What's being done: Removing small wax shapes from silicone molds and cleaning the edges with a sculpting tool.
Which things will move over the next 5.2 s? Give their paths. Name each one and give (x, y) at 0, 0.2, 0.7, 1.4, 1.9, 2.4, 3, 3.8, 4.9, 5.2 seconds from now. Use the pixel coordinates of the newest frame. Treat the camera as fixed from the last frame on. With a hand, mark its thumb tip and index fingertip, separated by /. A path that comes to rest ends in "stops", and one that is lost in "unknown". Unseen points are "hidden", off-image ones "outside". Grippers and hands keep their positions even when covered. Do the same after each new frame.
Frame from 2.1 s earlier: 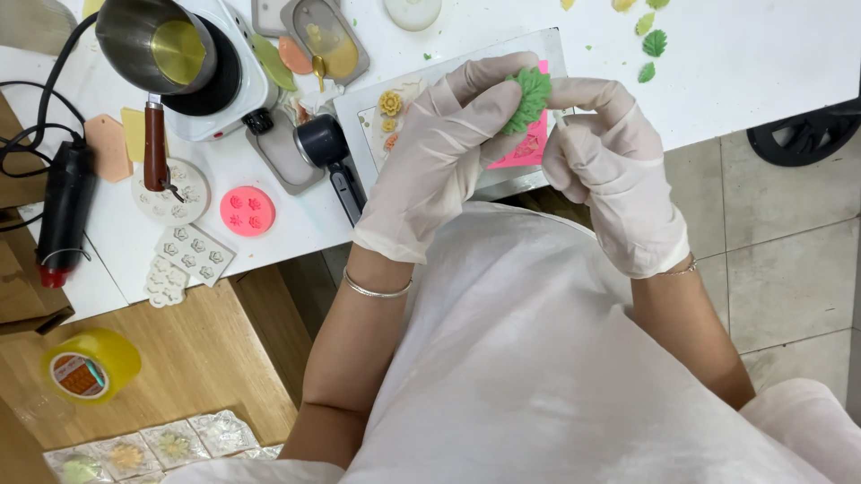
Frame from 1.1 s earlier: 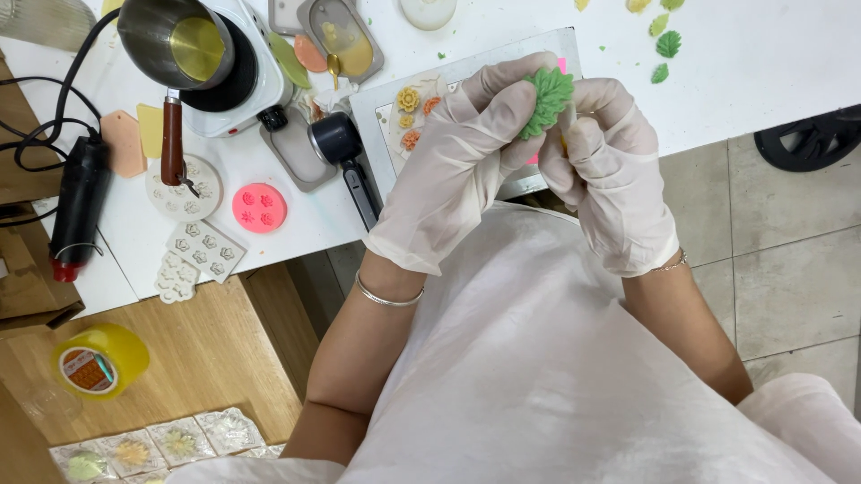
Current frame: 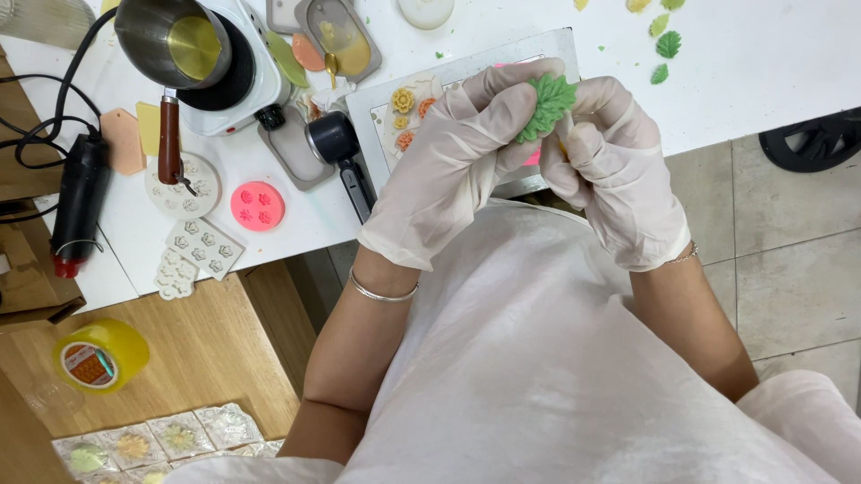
large green wax leaf: (548, 106) (549, 105) (530, 91) (670, 88) (651, 53) (657, 48) hidden hidden hidden hidden
yellow wax leaf: (638, 4) (638, 4) (638, 4) (638, 4) (638, 4) (656, 3) (687, 90) (575, 161) (647, 169) (629, 163)
yellow-handled sculpting tool: (562, 147) (565, 142) (584, 167) (751, 25) (702, 1) outside (735, 128) (629, 182) (654, 164) (651, 181)
left hand: (515, 90)/(548, 69) (513, 90)/(547, 67) (519, 93)/(516, 65) (655, 96)/(639, 54) (639, 67)/(627, 46) (678, 90)/(656, 71) (663, 116)/(638, 86) (553, 156)/(560, 114) (614, 162)/(621, 127) (595, 158)/(601, 124)
right hand: (579, 128)/(560, 116) (574, 124)/(559, 114) (580, 112)/(549, 116) (724, 32)/(721, 27) (681, 6)/outside (642, 14)/outside (695, 81)/(668, 117) (638, 164)/(607, 140) (658, 158)/(627, 148) (666, 152)/(627, 157)

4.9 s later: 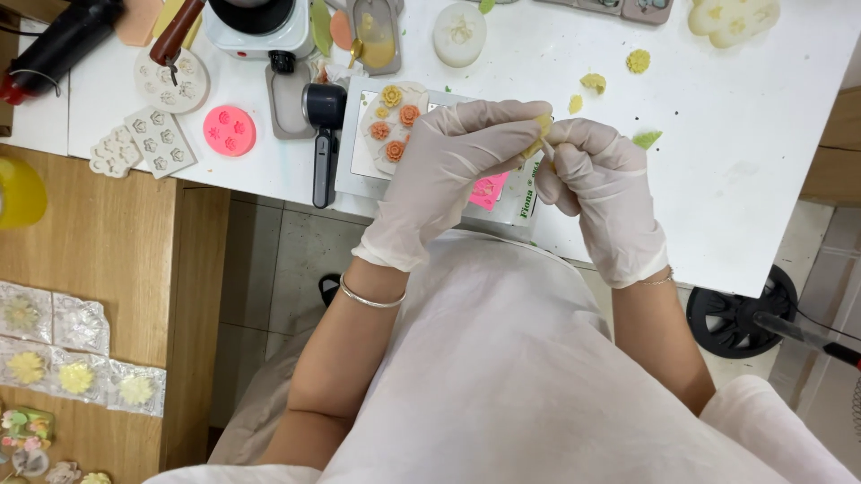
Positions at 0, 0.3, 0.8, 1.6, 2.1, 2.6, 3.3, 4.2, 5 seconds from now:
yellow wax leaf: (540, 133) (532, 128) (532, 122) (525, 119) (530, 131) (528, 144) (527, 119) (525, 128) (519, 150)
yellow-handled sculpting tool: (553, 160) (545, 167) (538, 158) (538, 159) (547, 155) (543, 161) (536, 154) (536, 157) (540, 164)
left hand: (522, 132)/(539, 112) (511, 127)/(526, 106) (506, 123)/(522, 101) (498, 121)/(513, 97) (505, 135)/(521, 104) (506, 153)/(523, 123) (507, 124)/(520, 94) (505, 130)/(516, 101) (507, 155)/(523, 128)
right hand: (556, 149)/(540, 143) (561, 139)/(536, 145) (544, 153)/(532, 132) (541, 135)/(519, 129) (562, 143)/(541, 131) (553, 154)/(534, 146) (542, 132)/(522, 130) (547, 138)/(522, 130) (545, 155)/(528, 154)

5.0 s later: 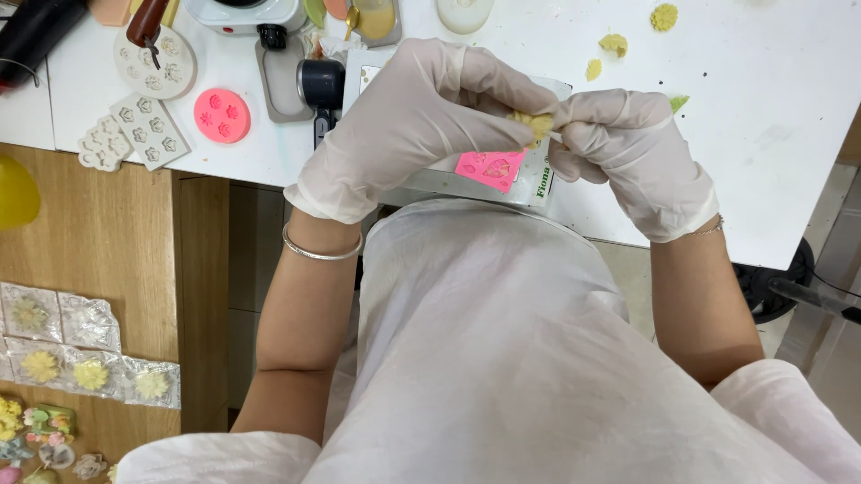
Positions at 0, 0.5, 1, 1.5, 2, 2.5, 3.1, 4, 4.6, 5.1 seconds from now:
yellow wax leaf: (534, 125) (544, 112) (539, 120) (533, 139) (544, 126) (550, 113) (540, 124) (521, 109) (512, 108) (511, 82)
yellow-handled sculpting tool: (561, 140) (563, 146) (564, 154) (563, 156) (569, 146) (572, 148) (567, 157) (568, 144) stops
left hand: (531, 134)/(547, 102) (533, 122)/(553, 83) (532, 128)/(548, 90) (525, 153)/(548, 109) (538, 141)/(557, 94) (540, 129)/(556, 59) (531, 138)/(550, 78) (521, 128)/(531, 69) (506, 140)/(498, 32) (487, 69)/(504, 39)
right hand: (568, 131)/(547, 129) (580, 118)/(545, 121) (576, 122)/(543, 121) (578, 138)/(554, 132) (574, 129)/(555, 123) (595, 117)/(560, 125) (583, 129)/(556, 118) (578, 103)/(539, 104) (538, 101)/(543, 114) (572, 86)/(534, 96)

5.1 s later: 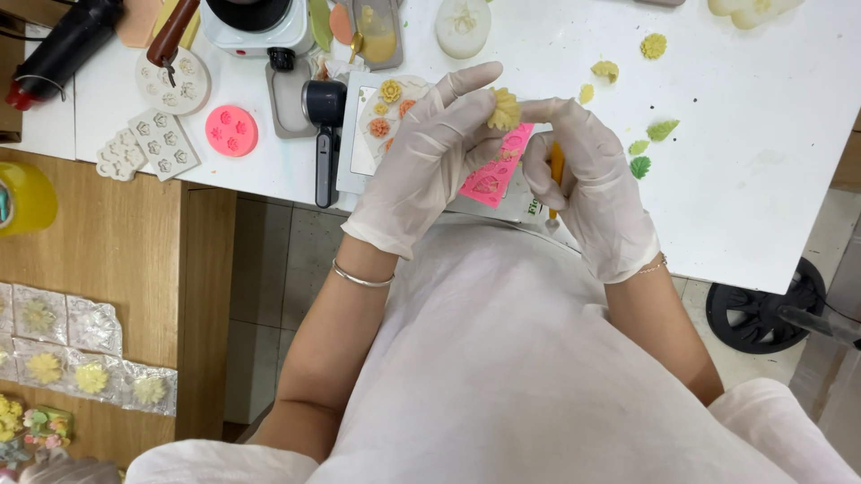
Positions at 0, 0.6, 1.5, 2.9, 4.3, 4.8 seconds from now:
yellow wax leaf: (502, 109) (509, 111) (525, 122) (530, 124) (530, 110) (525, 125)
yellow-handled sculpting tool: (557, 164) (542, 158) (539, 155) (543, 150) stops
left hand: (479, 97)/(496, 70) (492, 121)/(510, 79) (509, 120)/(538, 87) (515, 120)/(549, 101) (516, 116)/(542, 88) (514, 121)/(546, 98)
right hand: (557, 115)/(522, 123) (540, 145)/(518, 114) (546, 155)/(533, 128) (546, 148)/(538, 133) (547, 130)/(538, 110) (551, 137)/(536, 118)

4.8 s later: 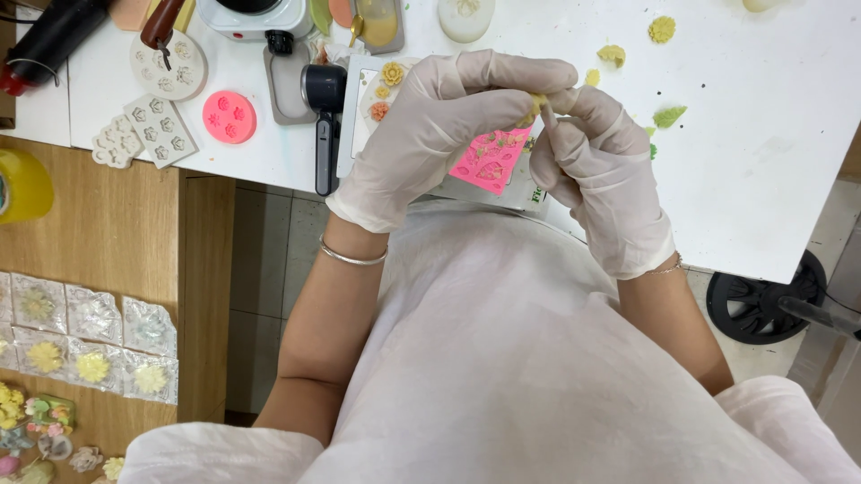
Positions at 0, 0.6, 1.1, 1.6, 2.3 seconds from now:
yellow wax leaf: (533, 106) (518, 117) (527, 100) stops
yellow-handled sculpting tool: (550, 126) (543, 144) (549, 127) (564, 125) (554, 127)
left hand: (522, 102)/(556, 78) (517, 138)/(552, 81) (526, 120)/(562, 72) (522, 123)/(540, 61) (519, 121)/(531, 58)
right hand: (559, 120)/(543, 100) (549, 139)/(534, 122) (548, 124)/(544, 107) (568, 114)/(550, 92) (551, 131)/(551, 77)

